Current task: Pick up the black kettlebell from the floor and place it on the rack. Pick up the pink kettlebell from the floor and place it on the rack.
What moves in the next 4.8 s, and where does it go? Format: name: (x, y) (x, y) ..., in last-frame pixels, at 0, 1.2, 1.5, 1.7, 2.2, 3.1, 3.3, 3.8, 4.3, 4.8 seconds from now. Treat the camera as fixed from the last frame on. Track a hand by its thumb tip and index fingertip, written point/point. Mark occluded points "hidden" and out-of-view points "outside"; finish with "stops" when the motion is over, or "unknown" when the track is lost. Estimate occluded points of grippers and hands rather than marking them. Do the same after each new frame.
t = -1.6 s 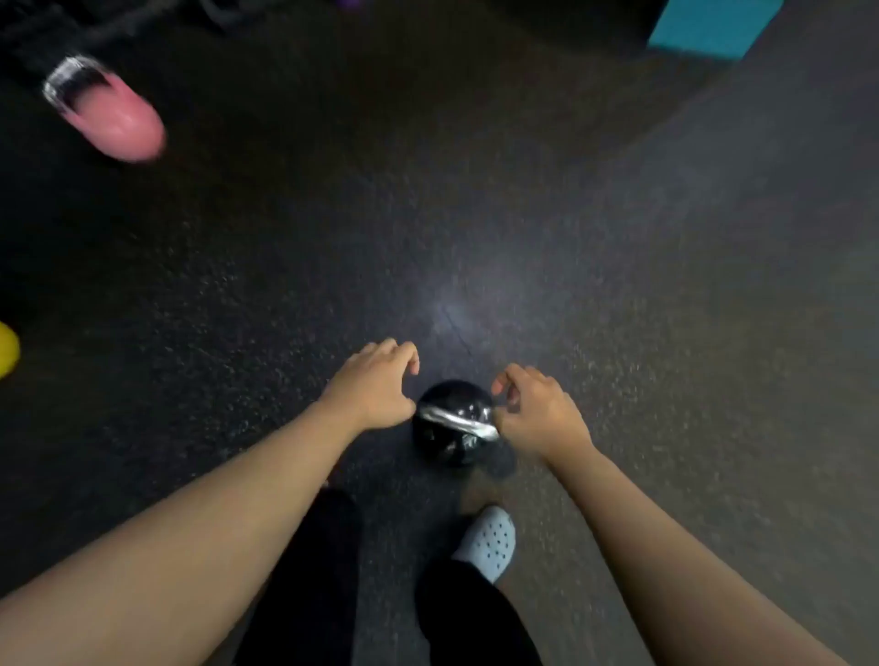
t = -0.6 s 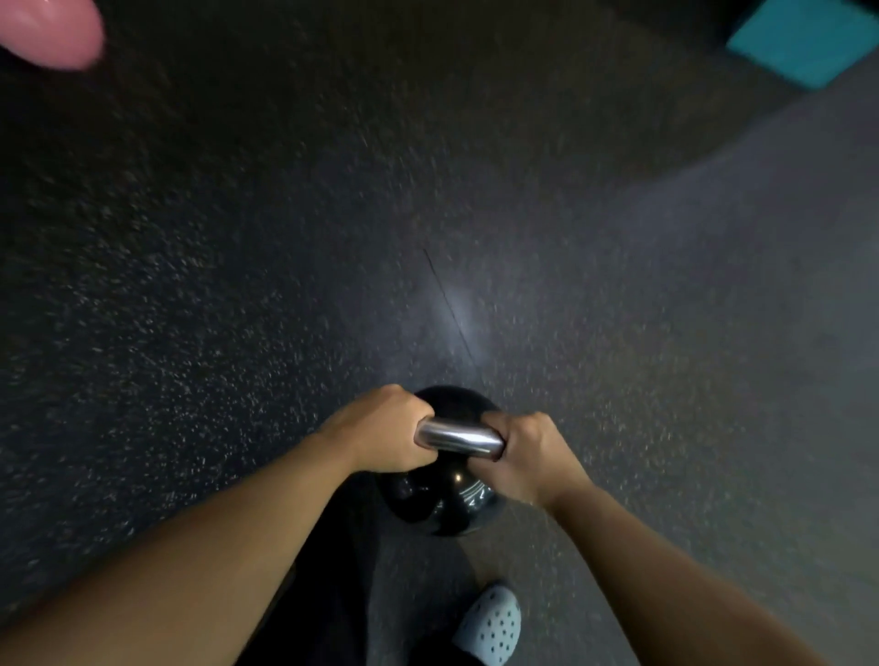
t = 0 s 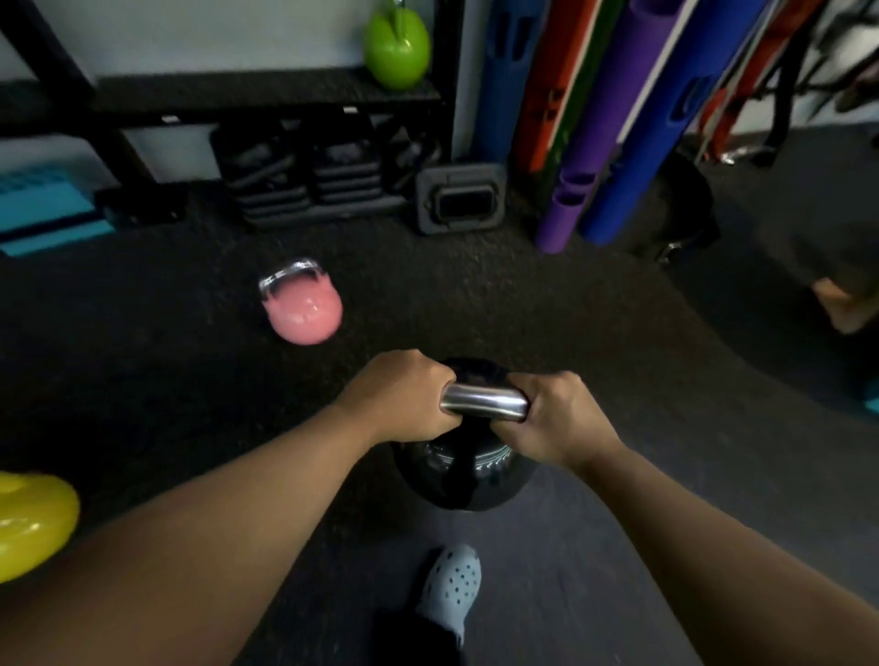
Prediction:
black kettlebell: (464, 439) (306, 54) (315, 48) (317, 44) (320, 52) stops
pink kettlebell: (302, 306) (302, 306) (302, 306) (302, 306) (302, 306) (302, 306) (302, 306) (302, 303) (262, 225) (202, 77)
left hand: (459, 411)/(442, 409) (282, 0)/outside outside outside (298, 0)/outside (232, 123)/(234, 117) (234, 196)/(238, 193) (285, 291)/(282, 290) (235, 185)/(233, 190) (175, 44)/(173, 45)
right hand: (498, 417)/(500, 412) (309, 10)/(305, 0) outside outside (322, 2)/outside (261, 91)/(256, 93) (269, 167)/(264, 171) (311, 276)/(310, 274) (257, 184)/(260, 187) (197, 39)/(207, 45)

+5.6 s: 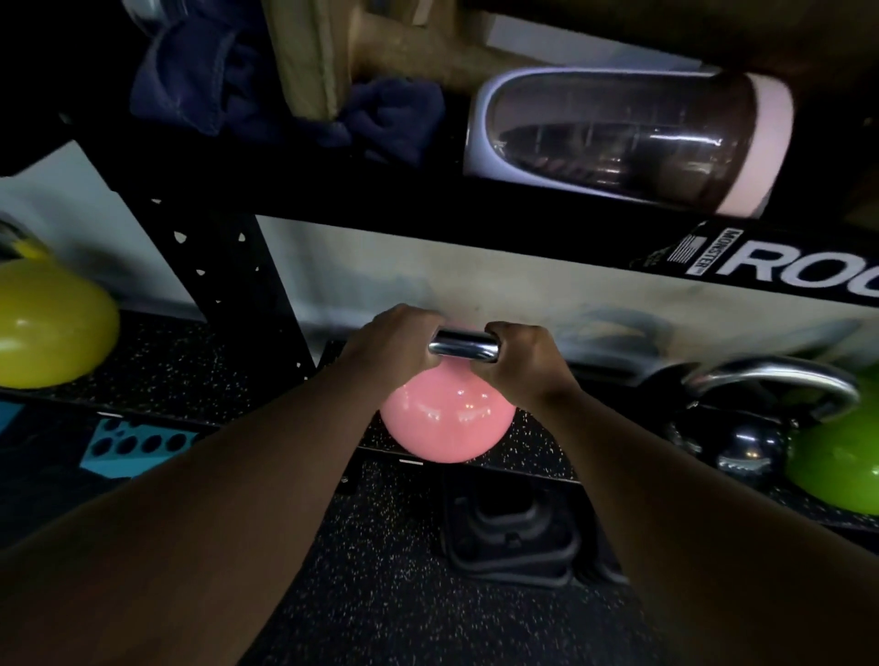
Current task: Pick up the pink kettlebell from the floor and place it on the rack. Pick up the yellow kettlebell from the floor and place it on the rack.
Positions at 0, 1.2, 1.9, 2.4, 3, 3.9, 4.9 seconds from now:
pink kettlebell: (448, 402) (438, 382) stops
yellow kettlebell: outside outside outside outside outside (20, 637) (172, 359)
left hand: (430, 356)/(438, 341) (343, 430)/(325, 368) outside unknown
right hand: (479, 360)/(478, 347) (397, 393)/(379, 362) outside outside outside outside (100, 306)/(115, 302)

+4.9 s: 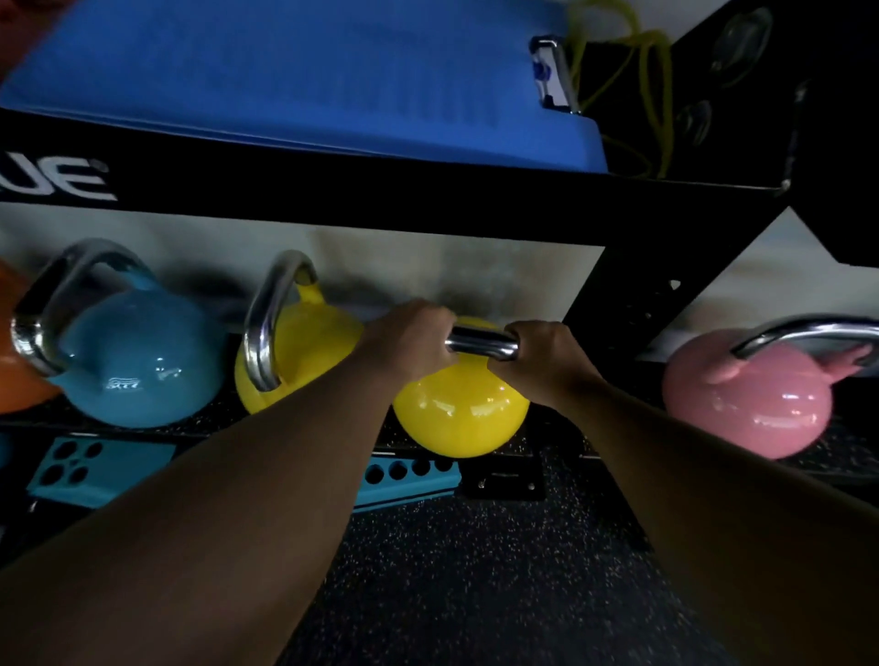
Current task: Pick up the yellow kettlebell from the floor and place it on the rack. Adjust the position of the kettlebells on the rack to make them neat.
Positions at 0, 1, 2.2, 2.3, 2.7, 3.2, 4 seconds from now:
left hand: (451, 350)/(441, 339) (441, 339)/(463, 280) outside outside outside outside outside
right hand: (495, 353)/(496, 345) (486, 344)/(489, 286) outside outside outside outside outside

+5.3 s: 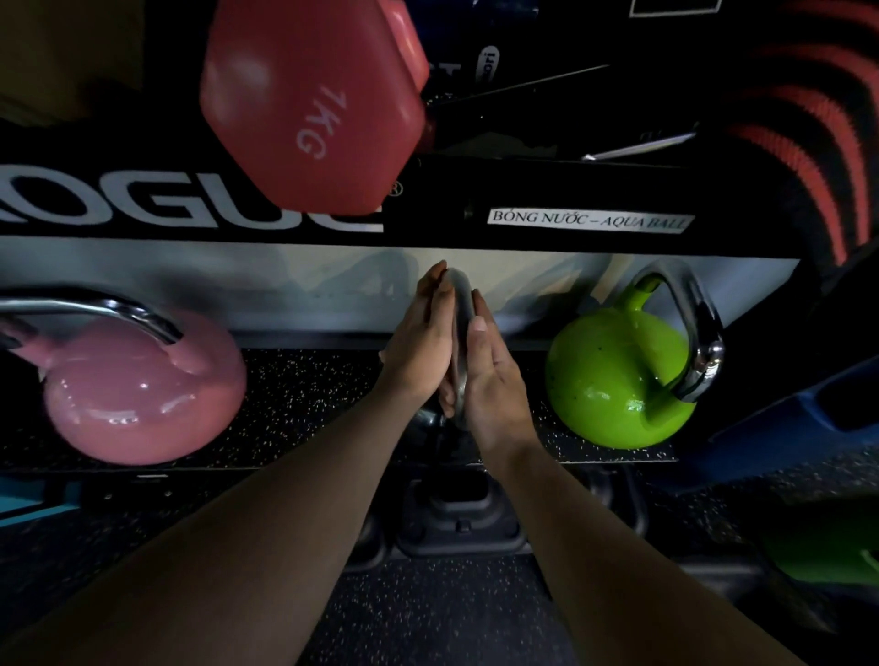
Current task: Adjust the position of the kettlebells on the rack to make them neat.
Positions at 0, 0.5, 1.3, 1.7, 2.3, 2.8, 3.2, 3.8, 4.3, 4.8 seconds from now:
black kettlebell: (442, 405) (434, 407) (418, 379) stops
left hand: (446, 280)/(447, 263) (443, 278)/(449, 263) (265, 351)/(270, 322) (1, 340)/(12, 332) (18, 306)/outside (27, 283)/(21, 254) (34, 273)/(71, 255) (25, 252)/(100, 257) (14, 256)/(95, 248) (19, 255)/(87, 242)
right hand: (477, 321)/(472, 290) (470, 322)/(469, 291) (320, 319)/(333, 275) (84, 313)/(132, 280) (57, 307)/(109, 297) (52, 297)/(48, 308) (36, 313)/(58, 293) outside/(48, 284) (16, 315)/(61, 284) (24, 318)/(72, 296)

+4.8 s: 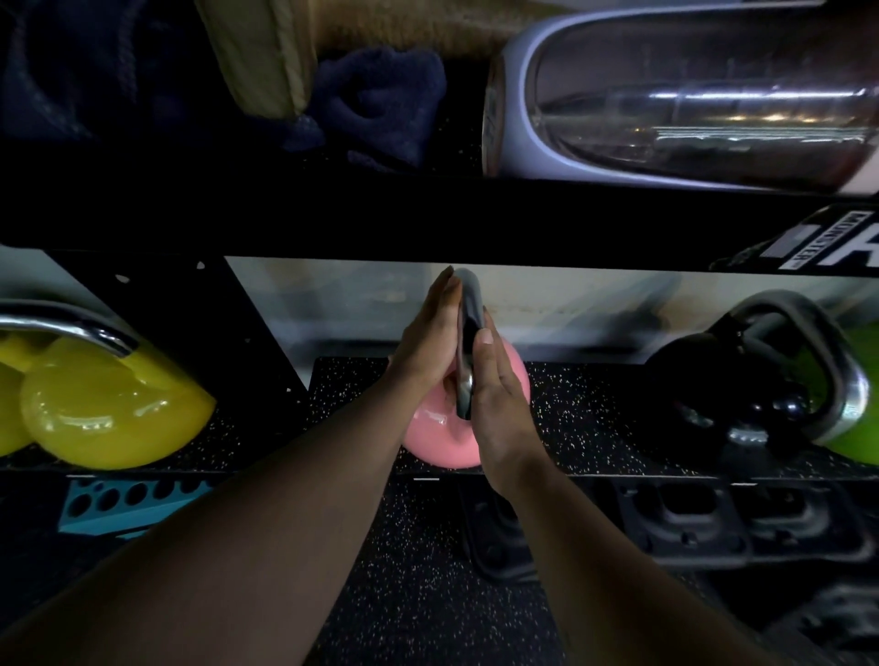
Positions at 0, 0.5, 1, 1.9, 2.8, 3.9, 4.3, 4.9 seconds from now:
yellow kettlebell: (115, 400) (115, 400) (115, 400) (149, 396) (154, 405) (154, 401) stops
left hand: (455, 278)/(455, 264) (440, 321)/(436, 296) (216, 427)/(236, 372) outside (6, 292)/(44, 273) (4, 278)/(80, 278) (14, 282)/(84, 280) (18, 281)/(72, 270)
right hand: (482, 335)/(475, 314) (479, 351)/(482, 336) (397, 466)/(405, 437) outside/(67, 306) (2, 338)/(28, 324) (1, 330)/(37, 307) (1, 329)/(22, 307) (11, 331)/(42, 311)

